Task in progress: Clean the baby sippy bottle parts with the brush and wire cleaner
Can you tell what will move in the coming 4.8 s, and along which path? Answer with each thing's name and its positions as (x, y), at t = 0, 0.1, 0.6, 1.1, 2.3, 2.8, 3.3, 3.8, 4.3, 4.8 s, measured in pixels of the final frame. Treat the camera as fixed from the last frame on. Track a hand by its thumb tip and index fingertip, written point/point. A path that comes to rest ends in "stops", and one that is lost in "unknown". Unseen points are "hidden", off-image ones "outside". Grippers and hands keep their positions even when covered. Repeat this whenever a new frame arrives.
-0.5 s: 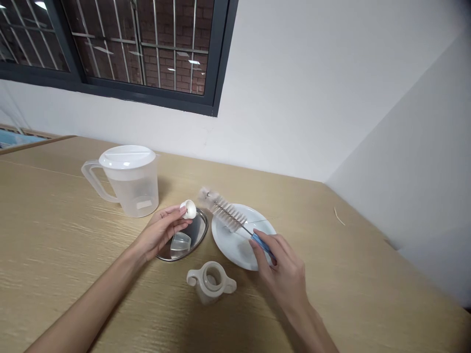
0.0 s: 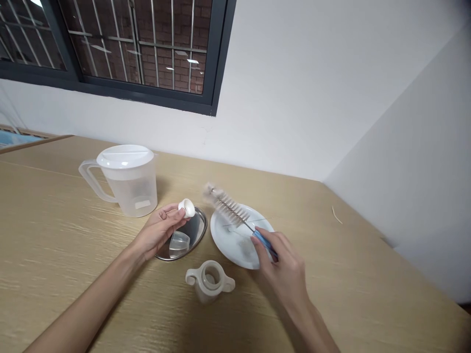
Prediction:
bottle brush with blue handle: (238, 217) (229, 224) (230, 224) (231, 222) (230, 222) (235, 219) (240, 215) (233, 221) (228, 223) (234, 220)
left hand: (185, 210)/(189, 207) (185, 211)/(188, 206) (188, 214)/(183, 198) (181, 205)/(182, 199) (190, 217)/(190, 204) (188, 214)/(190, 204) (185, 211)/(187, 209) (182, 208)/(180, 211) (187, 214)/(185, 207) (188, 216)/(187, 204)

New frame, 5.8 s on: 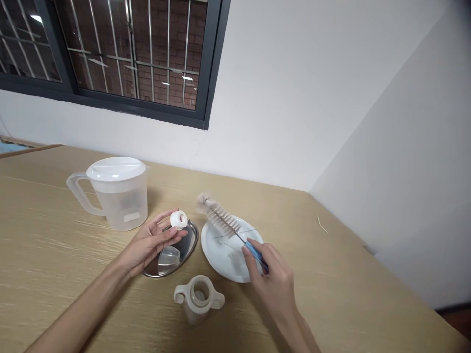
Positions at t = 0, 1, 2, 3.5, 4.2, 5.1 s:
bottle brush with blue handle: (231, 227) (218, 237) (223, 234) (217, 237) (222, 235) (225, 233)
white bottle collar ring: (179, 220) (180, 226) (180, 225) (180, 226) (180, 225) (176, 229)
left hand: (177, 229)/(178, 211) (180, 232)/(176, 214) (180, 234)/(179, 216) (184, 234)/(169, 213) (183, 233)/(168, 212) (182, 237)/(172, 214)

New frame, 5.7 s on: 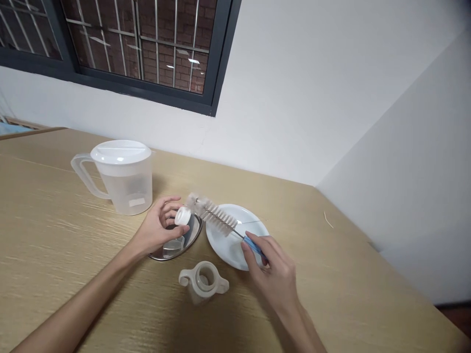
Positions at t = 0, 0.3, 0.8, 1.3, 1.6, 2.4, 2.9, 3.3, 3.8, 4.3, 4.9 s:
bottle brush with blue handle: (227, 226) (225, 226) (227, 226) (224, 227) (232, 223) (228, 226) (228, 224) (245, 214) (271, 206) (293, 203) (297, 203)
white bottle collar ring: (183, 216) (183, 214) (184, 214) (183, 213) (182, 213) (184, 215) (187, 214) (190, 229) stops
left hand: (187, 227)/(179, 201) (186, 226)/(178, 200) (188, 226)/(178, 200) (187, 224)/(176, 199) (188, 225)/(176, 200) (188, 226)/(179, 202) (189, 223)/(179, 201) (179, 212)/(174, 199) (181, 213)/(180, 216) (224, 233)/(229, 227) (232, 240)/(246, 240)
right hand: (247, 247)/(245, 236) (248, 247)/(246, 236) (247, 245)/(245, 235) (245, 246)/(243, 236) (249, 245)/(248, 235) (249, 247)/(247, 236) (249, 246)/(246, 236) (257, 239)/(258, 234) (281, 230)/(281, 228) (301, 227)/(293, 227) (305, 228)/(297, 227)

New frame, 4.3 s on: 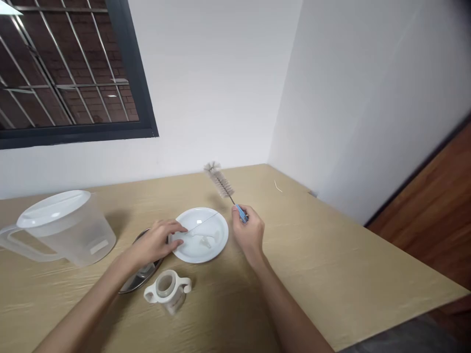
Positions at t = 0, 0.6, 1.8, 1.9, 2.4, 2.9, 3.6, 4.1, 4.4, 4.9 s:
bottle brush with blue handle: (227, 191) (227, 190) (176, 236) (173, 239) (178, 235) stops
clear silicone nipple spout: (205, 241) (205, 239) (141, 239) (140, 241) (141, 244) (141, 244) (138, 242) stops
left hand: (181, 240)/(186, 233) (195, 242)/(208, 236) (139, 247)/(136, 240) (137, 247)/(135, 240) stops
right hand: (235, 207)/(235, 210) (237, 207)/(235, 208) (196, 246)/(193, 239) (195, 247)/(191, 240) (198, 244)/(194, 237) stops

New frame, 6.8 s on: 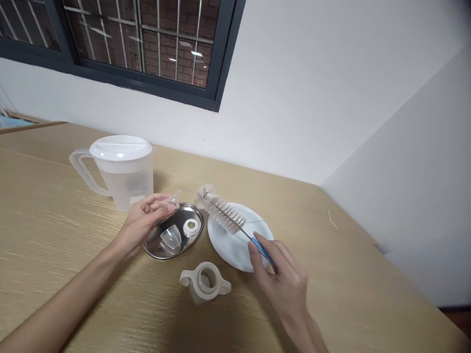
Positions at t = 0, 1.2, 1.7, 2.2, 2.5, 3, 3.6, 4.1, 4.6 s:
bottle brush with blue handle: (235, 223) (229, 225) (230, 224) (235, 222) (234, 222) (230, 223) (223, 230) (223, 232) (228, 227)
clear silicone nipple spout: (175, 200) (179, 202) (183, 204) (185, 211) (177, 200) (182, 205) (178, 203) (181, 211) (186, 213)
left hand: (174, 206)/(173, 198) (177, 208)/(178, 207) (180, 211)/(178, 206) (179, 219)/(179, 208) (178, 208)/(174, 199) (181, 212)/(174, 193) (176, 210)/(164, 192) (182, 219)/(173, 198) (181, 221)/(175, 201)
right hand: (255, 247)/(253, 236) (251, 248)/(252, 237) (252, 247)/(253, 236) (254, 246)/(255, 236) (254, 246)/(254, 238) (251, 247)/(250, 238) stops

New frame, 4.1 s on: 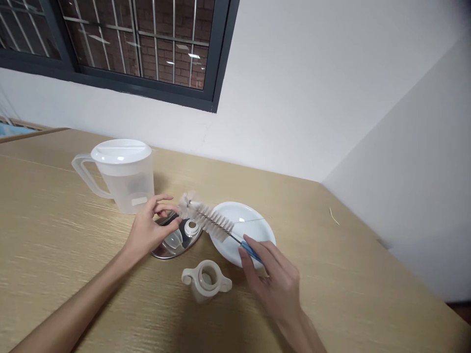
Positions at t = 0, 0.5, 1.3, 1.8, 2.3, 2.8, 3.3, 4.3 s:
bottle brush with blue handle: (223, 229) (228, 225) (233, 225) (235, 228) stops
clear silicone nipple spout: (181, 211) (186, 212) (186, 214) (188, 220) (189, 219) (188, 219) (186, 218) (182, 216)
left hand: (182, 218)/(173, 198) (182, 221)/(175, 201) (177, 219)/(175, 205) (177, 222)/(177, 211) (177, 223)/(177, 211) (177, 223)/(175, 211) (178, 223)/(171, 207) (177, 217)/(167, 202)
right hand: (247, 250)/(246, 239) (250, 247)/(248, 237) (255, 247)/(252, 237) (260, 249)/(256, 240) stops

